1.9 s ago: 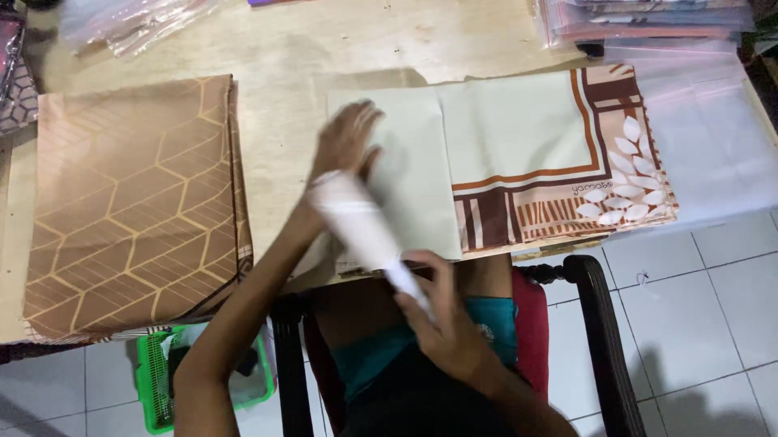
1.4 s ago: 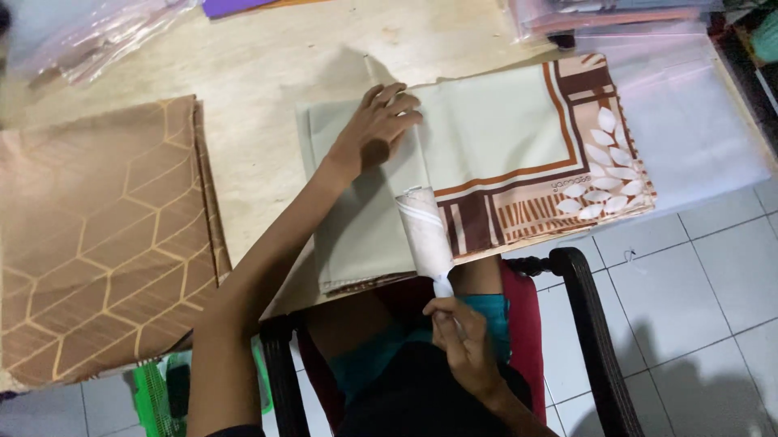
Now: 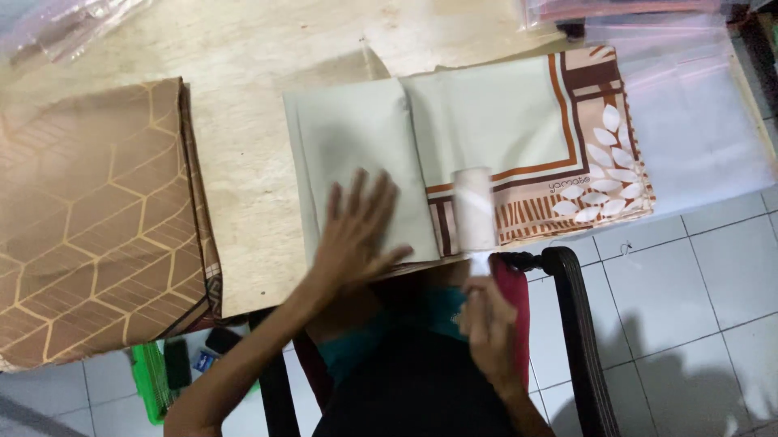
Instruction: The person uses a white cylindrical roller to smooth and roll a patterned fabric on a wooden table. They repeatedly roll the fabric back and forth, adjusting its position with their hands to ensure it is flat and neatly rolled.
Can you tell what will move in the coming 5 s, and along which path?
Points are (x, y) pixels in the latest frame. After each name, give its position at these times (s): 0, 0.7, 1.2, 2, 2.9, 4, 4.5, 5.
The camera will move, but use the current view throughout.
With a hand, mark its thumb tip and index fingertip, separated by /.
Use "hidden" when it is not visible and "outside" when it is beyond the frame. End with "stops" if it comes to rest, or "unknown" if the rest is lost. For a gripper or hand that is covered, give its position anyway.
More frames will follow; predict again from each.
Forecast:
white lint roller: (475, 218) (442, 224) (432, 227) (603, 211) (564, 206) (576, 161) (431, 120) (505, 90)
left hand: (412, 250)/(396, 185) (416, 169)/(411, 125) (409, 166)/(413, 125) (409, 170)/(412, 125) (406, 164)/(411, 124) (405, 146)/(404, 103) (417, 149)/(403, 91) (425, 164)/(401, 106)
right hand: (476, 291)/(462, 299) (455, 286)/(440, 290) (447, 289)/(435, 293) (585, 271)/(568, 265) (559, 267)/(550, 258) (541, 250)/(525, 230) (435, 176)/(444, 149) (503, 143)/(509, 128)

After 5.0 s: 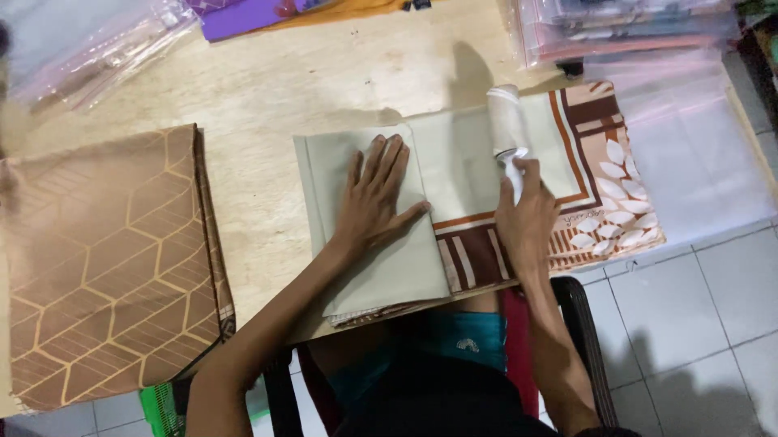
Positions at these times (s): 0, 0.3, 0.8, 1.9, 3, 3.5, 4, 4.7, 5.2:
white lint roller: (508, 131) (452, 143) (433, 192) (467, 198) (480, 185) (446, 198) (451, 193) (456, 139) (436, 142)
left hand: (432, 205)/(407, 149) (425, 197)/(408, 150) (452, 332)/(461, 274) (445, 240)/(418, 151) (438, 232)/(409, 130) unknown
right hand: (507, 182)/(513, 167) (460, 193)/(462, 173) (440, 241)/(444, 222) (465, 245)/(476, 232) (481, 238)/(490, 219) (456, 247)/(458, 226) (456, 242)/(460, 222) (467, 186)/(471, 172) (450, 191)/(456, 172)

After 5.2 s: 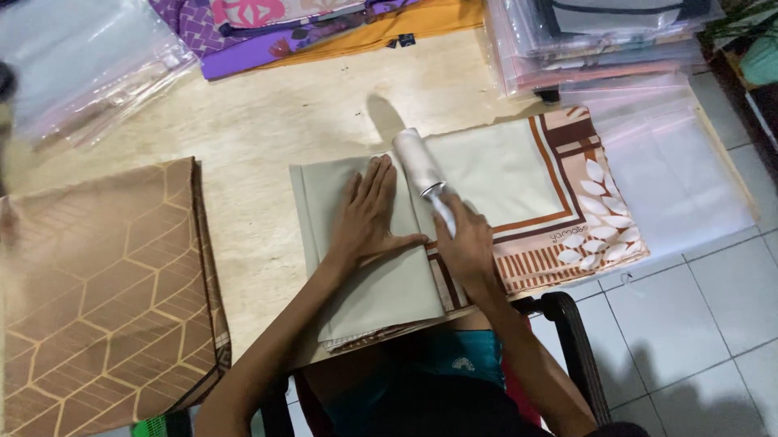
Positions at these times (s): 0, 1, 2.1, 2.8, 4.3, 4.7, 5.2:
white lint roller: (421, 169) (572, 124) (449, 282) (437, 289) (457, 263) (548, 234) (503, 195)
left hand: (429, 243)/(396, 167) (430, 243)/(397, 170) (437, 363)/(435, 303) (413, 301)/(398, 260) (425, 307)/(400, 260) stops
right hand: (436, 215)/(441, 196) (584, 162)/(594, 152) (475, 343)/(459, 336) (460, 353)/(442, 350) (469, 316)/(483, 292) (529, 297)/(551, 275) (509, 257)/(511, 233)

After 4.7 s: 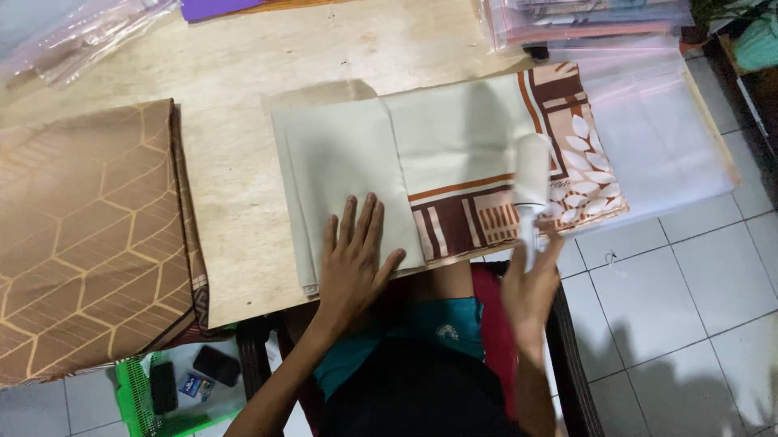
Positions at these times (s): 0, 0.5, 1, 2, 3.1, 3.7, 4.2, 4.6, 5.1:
white lint roller: (530, 180) (489, 145) (486, 150) (528, 196) (521, 201) (473, 217) (476, 219) (551, 201) (574, 193)
right hand: (509, 244)/(531, 220) (492, 209)/(495, 184) (492, 217)/(495, 197) (513, 263)/(500, 259) (505, 273)/(496, 272) (476, 295)/(468, 284) (480, 294)/(466, 292) (532, 270)/(521, 262) (556, 265)/(542, 263)

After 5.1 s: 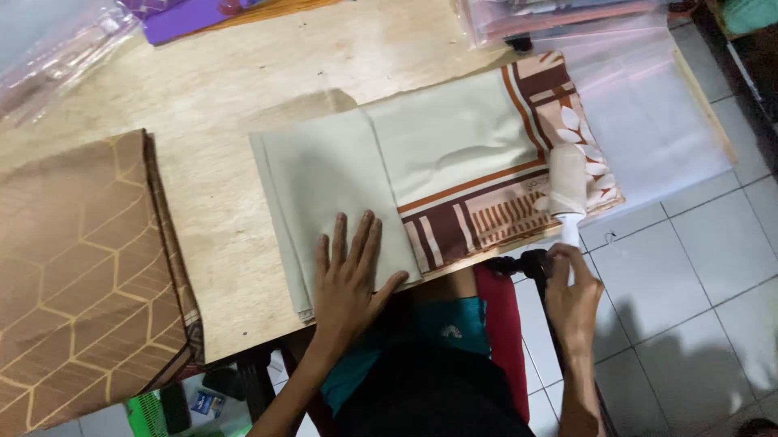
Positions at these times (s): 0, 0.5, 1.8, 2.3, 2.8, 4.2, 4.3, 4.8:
white lint roller: (568, 188) (604, 198) (481, 217) (562, 166) (539, 172) (445, 153) (411, 167) (495, 139)
left hand: (409, 276)/(379, 223) (409, 275)/(379, 221) (398, 255)/(380, 206) (402, 206)/(389, 163) (403, 205)/(389, 161) (380, 176)/(361, 133) (369, 162)/(355, 123) (361, 166)/(349, 128)
right hand: (554, 263)/(539, 263) (582, 274)/(566, 270) (506, 279)/(490, 270) (559, 240)/(542, 230) (541, 240)/(551, 228) (474, 225)/(485, 204) (448, 224)/(454, 200) (497, 174)/(509, 158)

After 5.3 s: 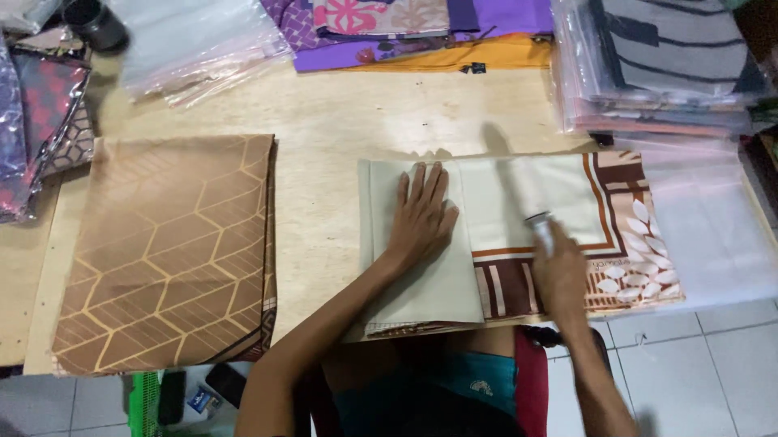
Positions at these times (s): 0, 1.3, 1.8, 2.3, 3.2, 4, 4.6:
white lint roller: (531, 202) (612, 161) (447, 188) (419, 201) (376, 155) (398, 320) (436, 303)
left hand: (453, 210)/(445, 174) (462, 209)/(448, 171) (466, 325)/(480, 276) (466, 349)/(488, 296) (447, 336)/(464, 293) (416, 196)/(413, 184) (400, 252)/(407, 239)
right hand: (536, 239)/(548, 224) (597, 205)/(616, 192) (490, 204)/(479, 190) (462, 203)/(452, 194) (411, 164)/(407, 152) (448, 317)/(427, 303) (458, 360)/(461, 344)

